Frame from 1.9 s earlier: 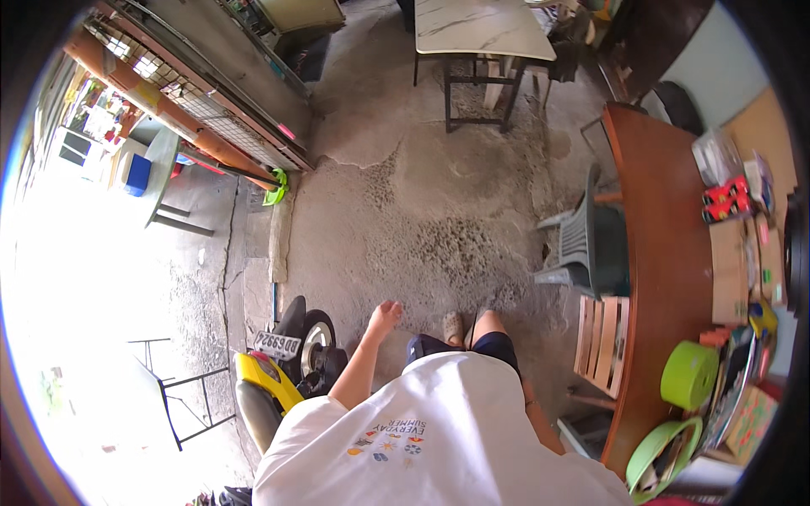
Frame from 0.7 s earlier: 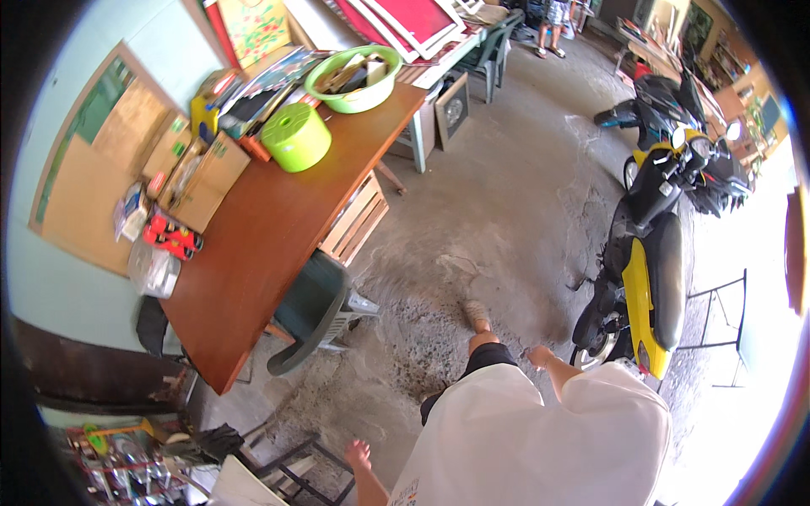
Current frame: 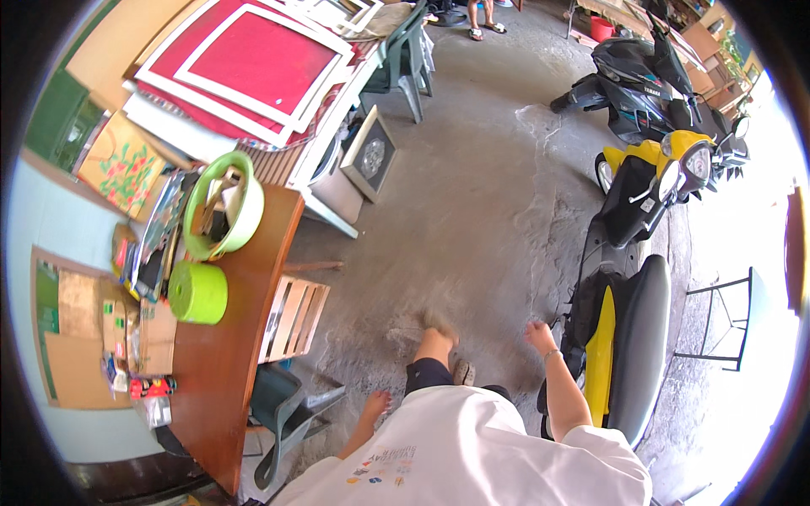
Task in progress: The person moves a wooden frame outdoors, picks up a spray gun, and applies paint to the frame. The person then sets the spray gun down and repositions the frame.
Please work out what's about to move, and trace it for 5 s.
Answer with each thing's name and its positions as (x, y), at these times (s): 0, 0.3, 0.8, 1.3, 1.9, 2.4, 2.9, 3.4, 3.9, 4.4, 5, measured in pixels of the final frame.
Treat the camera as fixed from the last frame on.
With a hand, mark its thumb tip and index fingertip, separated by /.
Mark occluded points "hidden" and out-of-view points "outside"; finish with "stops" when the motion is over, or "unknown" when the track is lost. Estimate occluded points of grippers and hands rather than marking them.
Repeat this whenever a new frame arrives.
large brown wooden frame: hidden hidden hidden hidden (382, 30) (382, 30) (382, 30) (382, 30) (386, 29) (386, 22) (438, 1)
left hand: (389, 392)/(391, 397) (407, 307)/(410, 315) (456, 92)/(454, 99) (470, 50)/(467, 54) (442, 23)/(441, 28) (411, 29)/(415, 30) (403, 12)/(406, 14) outside outside outside (452, 0)/(450, 1)
right hand: (526, 325)/(524, 330) (547, 282)/(544, 288) (547, 201)/(550, 204) (531, 33)/(531, 37) (490, 22)/(491, 24) outside outside (374, 5)/(371, 7) (377, 12)/(371, 12) (390, 1)/(387, 4) outside

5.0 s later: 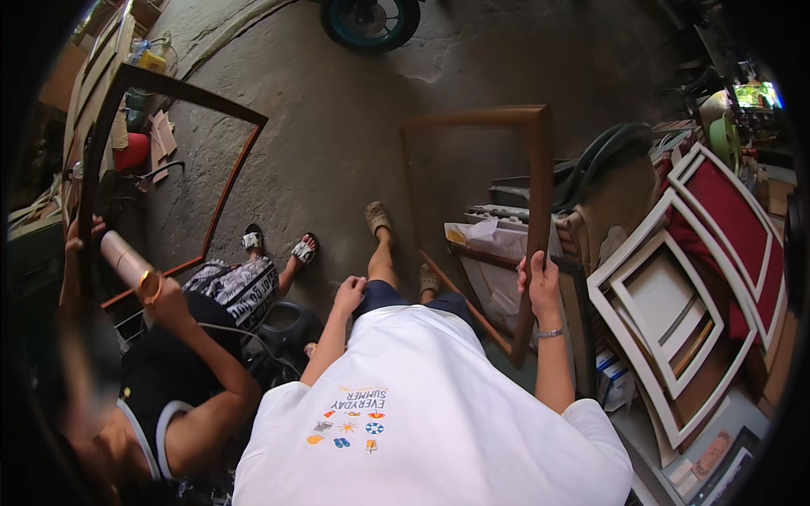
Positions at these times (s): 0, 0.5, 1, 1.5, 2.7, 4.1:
large brown wooden frame: (478, 228) (488, 146) (436, 72) outside (169, 75) outside
left hand: (362, 276)/(364, 281) (335, 220)/(338, 228) (327, 176)/(330, 185) (269, 54)/(285, 56) (153, 86)/(152, 97) outside
right hand: (540, 250)/(524, 268) (512, 146)/(519, 168) (436, 44)/(447, 55) outside (192, 1)/(197, 2) unknown

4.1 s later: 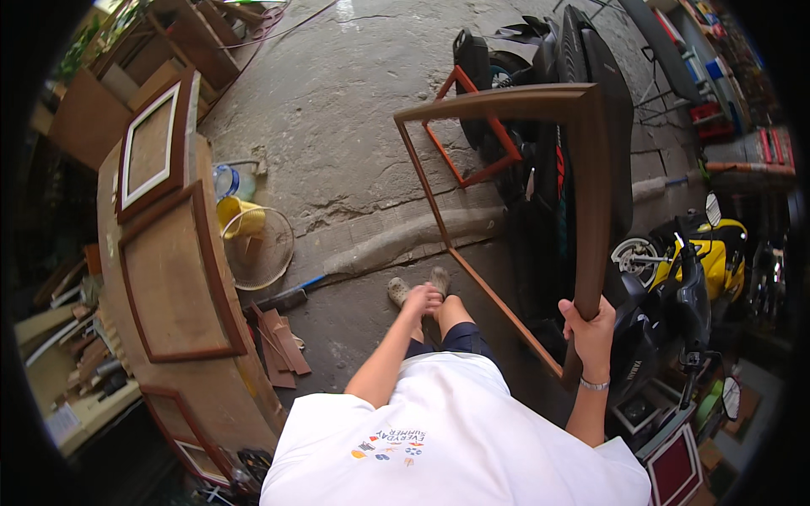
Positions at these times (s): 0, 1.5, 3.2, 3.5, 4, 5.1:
large brown wooden frame: (506, 215) (503, 190) (473, 121) stops
small orange-red wooden frame: (471, 126) (336, 102) (361, 38) (374, 36) (389, 65) (464, 331)
left hand: (429, 282)/(436, 289) (340, 99)/(338, 108) (374, 55)/(364, 55) (385, 62)/(377, 59) (398, 113)/(393, 104) (454, 318)/(454, 309)
right hand: (563, 299)/(574, 308) (532, 148)/(552, 157) (499, 102)/(518, 118) (465, 233)/(458, 275) (405, 459)/outside outside

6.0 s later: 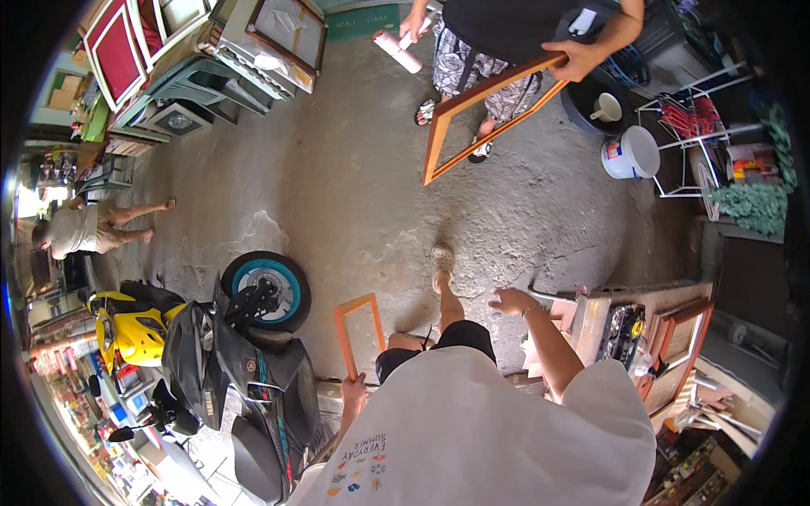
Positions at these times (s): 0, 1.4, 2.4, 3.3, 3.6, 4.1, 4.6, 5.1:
small orange-red wooden frame: (361, 335) (363, 388) outside outside outside outside outside outside
left hand: (364, 373)/(362, 380) (387, 404)/(392, 408) outside outside outside outside outside outside
right hand: (488, 301)/(496, 290) (336, 327)/(343, 317) (354, 490)/(366, 493) outside outside outside outside outside

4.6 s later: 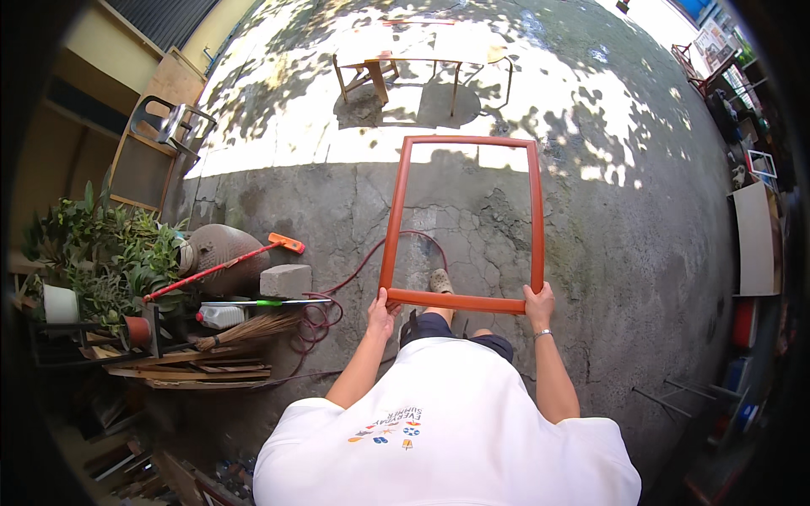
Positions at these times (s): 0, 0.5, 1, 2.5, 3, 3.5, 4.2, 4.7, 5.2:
small orange-red wooden frame: (464, 224) (421, 70) (414, 37) (344, 57) stops
left hand: (381, 288)/(388, 290) (355, 119)/(363, 121) (372, 64)/(377, 69) (431, 306)/(440, 301) (387, 362)/(393, 355) (359, 442)/(369, 437) (224, 441)/(222, 437) (144, 382)/(143, 380) (142, 378)/(146, 377)
right hand: (527, 285)/(534, 285) (470, 107)/(476, 112) (451, 58)/(460, 59) unknown

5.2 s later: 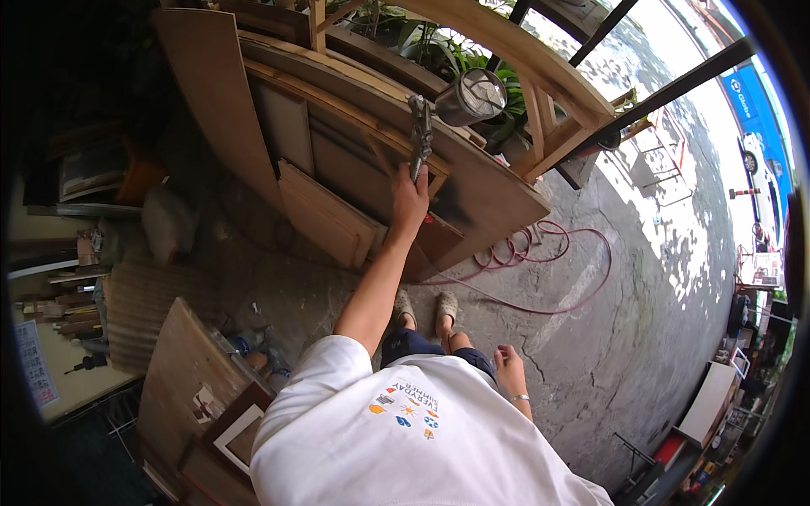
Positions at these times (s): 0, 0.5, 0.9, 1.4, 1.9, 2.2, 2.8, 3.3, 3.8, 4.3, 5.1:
metal spray gun with cup: (443, 114) (504, 198) (552, 241) (675, 357) (692, 394) (628, 423) (481, 488) (441, 493) (443, 493) (444, 495) outside
red air hose: (519, 250) (519, 250) (536, 284) (575, 373) (556, 378) (560, 483) outside outside outside outside (504, 463)
left hand: (425, 169)/(417, 172) (477, 285)/(456, 261) (542, 342)/(518, 328) (575, 385)/(568, 377) (511, 429)/(503, 426) (487, 461)/(488, 458) outside outside outside outside (435, 480)/(435, 477)
right hand: (498, 351)/(501, 348) (455, 282)/(463, 241) (509, 347)/(500, 311) (619, 437)/(617, 413) (650, 454)/(647, 439) (598, 468)/(593, 460) outside/(461, 500) outside/(431, 502) outside/(432, 499) outside/(433, 499) outside

